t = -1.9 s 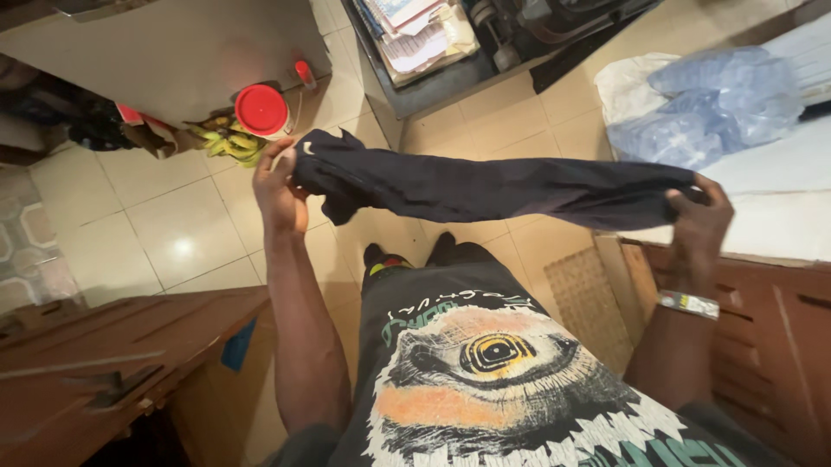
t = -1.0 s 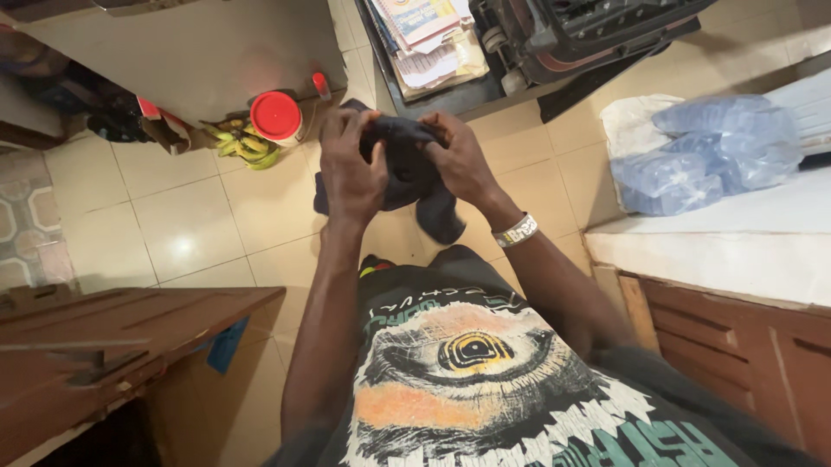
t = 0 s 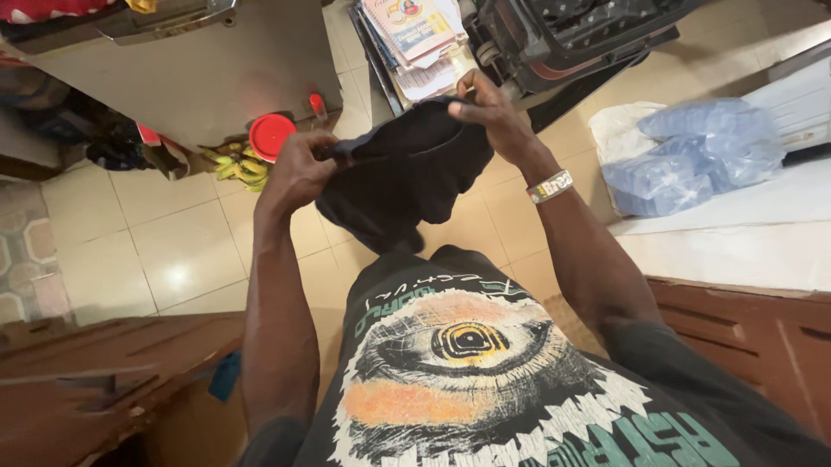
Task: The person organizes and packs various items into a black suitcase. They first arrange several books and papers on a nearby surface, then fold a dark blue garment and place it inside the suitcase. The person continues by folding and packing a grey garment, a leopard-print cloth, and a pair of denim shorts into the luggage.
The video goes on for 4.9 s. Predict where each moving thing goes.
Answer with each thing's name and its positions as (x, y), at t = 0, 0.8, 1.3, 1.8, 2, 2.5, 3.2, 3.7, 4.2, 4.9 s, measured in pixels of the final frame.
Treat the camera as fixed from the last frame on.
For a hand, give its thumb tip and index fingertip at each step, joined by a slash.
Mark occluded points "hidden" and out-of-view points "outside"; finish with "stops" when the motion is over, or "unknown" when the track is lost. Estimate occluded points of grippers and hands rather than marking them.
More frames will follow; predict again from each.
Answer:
dark navy garment: (400, 169) (404, 154) (450, 164) (540, 196) (582, 180) (696, 106) (712, 101) (666, 100) (657, 94) (606, 118)
left hand: (350, 162)/(347, 156) (353, 130)/(328, 143) (414, 140)/(414, 156) (523, 160)/(503, 162) (550, 144)/(536, 148) (684, 121)/(675, 102) (701, 116)/(703, 86) (610, 89)/(617, 82) (611, 99)/(616, 92) (579, 128)/(573, 112)
right hand: (449, 112)/(462, 96) (479, 114)/(481, 120) (504, 124)/(510, 130) (585, 133)/(585, 144) (658, 115)/(650, 133) (687, 154)/(699, 118) (744, 86)/(732, 66) (718, 88)/(703, 69) (684, 109)/(667, 83) (623, 108)/(587, 107)

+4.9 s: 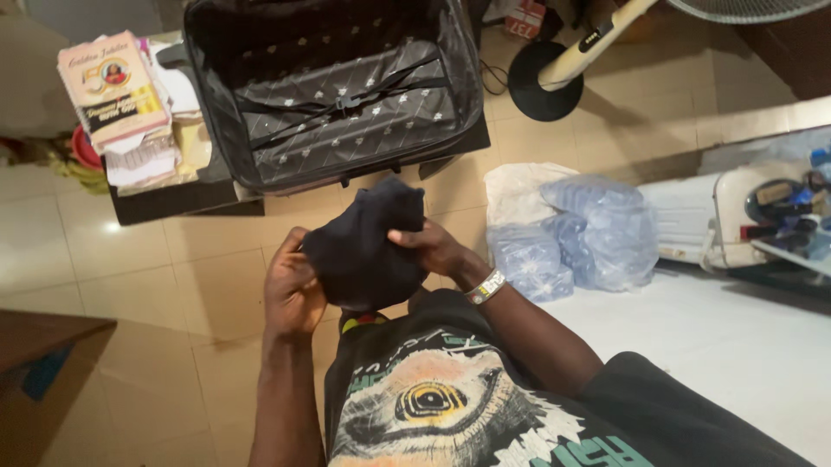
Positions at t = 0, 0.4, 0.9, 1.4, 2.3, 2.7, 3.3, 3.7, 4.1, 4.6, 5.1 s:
dark navy garment: (367, 246) (313, 234) (318, 282) (356, 279) (307, 294) (313, 311) (301, 282) (312, 258) (336, 265) (391, 211) (442, 126)
left hand: (316, 264)/(316, 243) (250, 218)/(254, 204) (308, 258)/(327, 241) (326, 285)/(341, 263) (258, 292)/(297, 260) (295, 285)/(315, 256) (290, 276)/(311, 249) (302, 260)/(322, 237) (257, 269)/(301, 233) (343, 220)/(343, 186) (397, 118)/(407, 96)
right hand: (395, 234)/(373, 220) (349, 202)/(332, 197) (344, 258)/(322, 262) (382, 245)/(366, 248) (298, 314)/(284, 272) (296, 286)/(284, 293) (311, 290)/(322, 232) (325, 287)/(319, 252) (372, 245)/(352, 234) (438, 168)/(420, 154) (483, 92)/(462, 95)

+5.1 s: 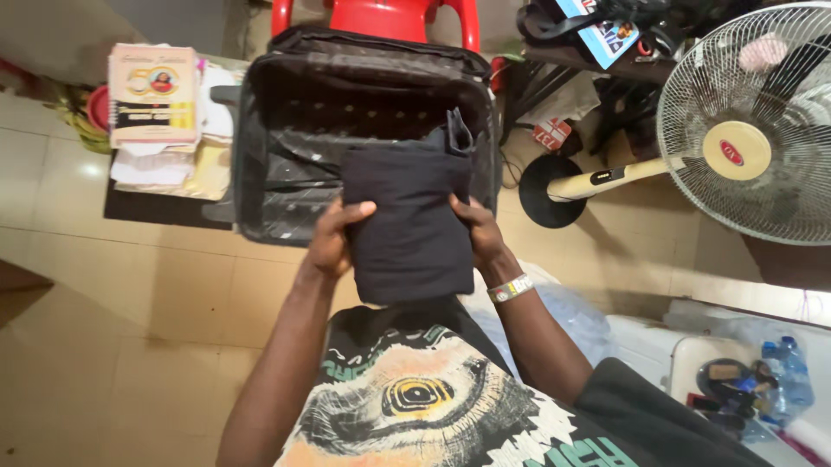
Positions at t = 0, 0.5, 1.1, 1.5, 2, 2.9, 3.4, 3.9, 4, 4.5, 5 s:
dark navy garment: (409, 221) (449, 150) (463, 155) (464, 152) (464, 140) (451, 118) stops
left hand: (366, 209)/(383, 186) (431, 131)/(413, 121) (471, 171)/(466, 132) (475, 166)/(470, 131) (475, 158)/(473, 124) (244, 180)/(230, 156) (68, 195)/(20, 144) outside outside outside outside
right hand: (455, 198)/(437, 193) (483, 143)/(504, 128) (468, 160)/(476, 136) (469, 158)/(480, 132) (475, 147)/(483, 123) (255, 162)/(247, 155) (36, 126)/outside outside outside outside outside

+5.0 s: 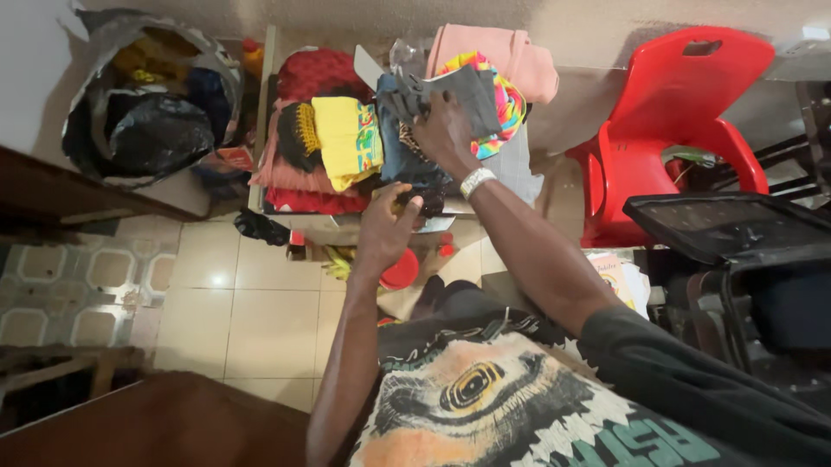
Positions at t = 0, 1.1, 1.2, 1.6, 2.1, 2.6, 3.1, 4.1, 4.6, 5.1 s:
grey garment with white waistband: (457, 101) (550, 296) (554, 324) (596, 445) outside outside outside outside outside outside
left hand: (416, 200)/(405, 187) (516, 272)/(506, 223) (534, 305)/(529, 259) (574, 415)/(569, 385) outside outside outside outside outside outside
right hand: (417, 117)/(432, 103) (583, 281)/(569, 263) (588, 303)/(576, 286) (622, 422)/(611, 409) outside outside outside outside outside outside

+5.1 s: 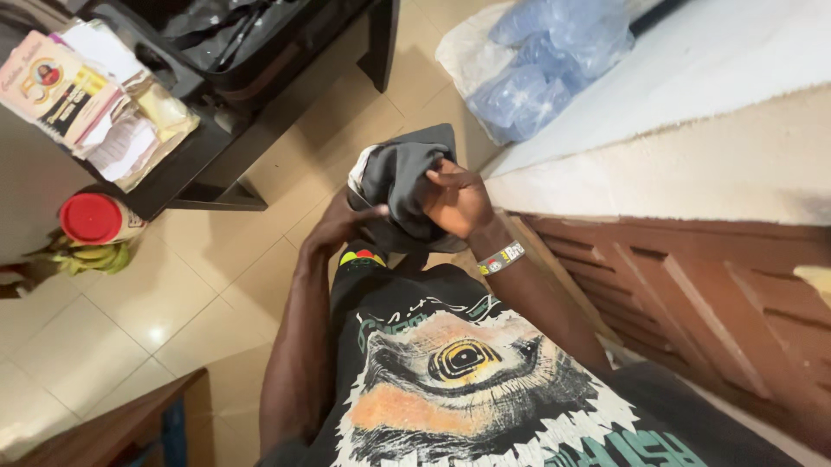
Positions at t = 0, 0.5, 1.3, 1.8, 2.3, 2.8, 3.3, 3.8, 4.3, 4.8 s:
grey garment with white waistband: (403, 188) (340, 139) (221, 147) (230, 153) (204, 188) (175, 197) (182, 180) (183, 171) (125, 199) (160, 183)
left hand: (372, 198)/(375, 186) (273, 169)/(283, 153) (219, 178)/(203, 125) (212, 197)/(192, 140) (152, 201)/(138, 172) (120, 224)/(130, 218) (165, 215)/(158, 209) (145, 213)/(145, 204) (129, 205)/(91, 164) (159, 216)/(153, 194)
right hand: (435, 172)/(416, 157) (409, 97)/(398, 84) (258, 168)/(250, 170) (226, 123)/(216, 133) (215, 161)/(213, 165) (182, 146)/(188, 138) (177, 122)/(182, 117) (182, 99)/(187, 93) (129, 186)/(91, 144) (125, 154)/(113, 156)

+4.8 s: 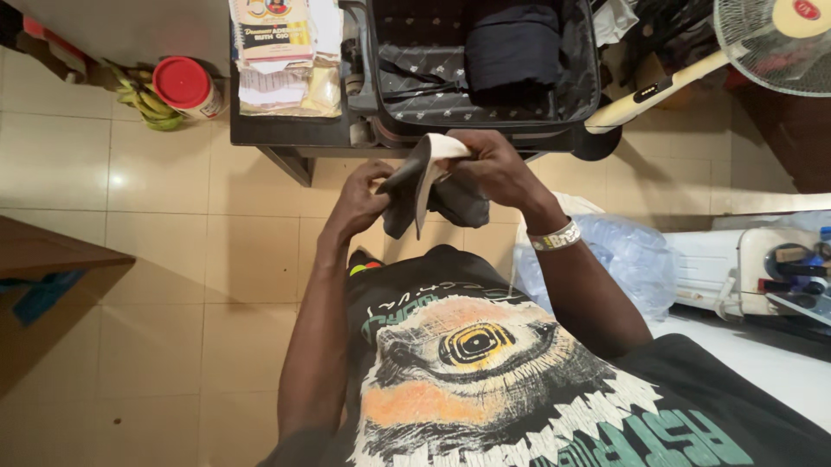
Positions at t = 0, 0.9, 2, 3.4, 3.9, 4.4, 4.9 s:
grey garment with white waistband: (428, 185) (444, 162) (416, 190) (440, 155) (430, 113) (371, 129) (441, 114)
left hand: (385, 194)/(393, 174) (350, 195)/(355, 180) (305, 197)/(311, 199) (498, 234)/(519, 210) (374, 118)/(379, 104) (308, 99)/(374, 85) (377, 79)/(442, 67)
right hand: (452, 165)/(441, 158) (530, 128)/(524, 126) (493, 146)/(493, 151) (492, 145)/(497, 111) (490, 100)/(487, 80) (376, 149)/(360, 133) (469, 75)/(464, 72)

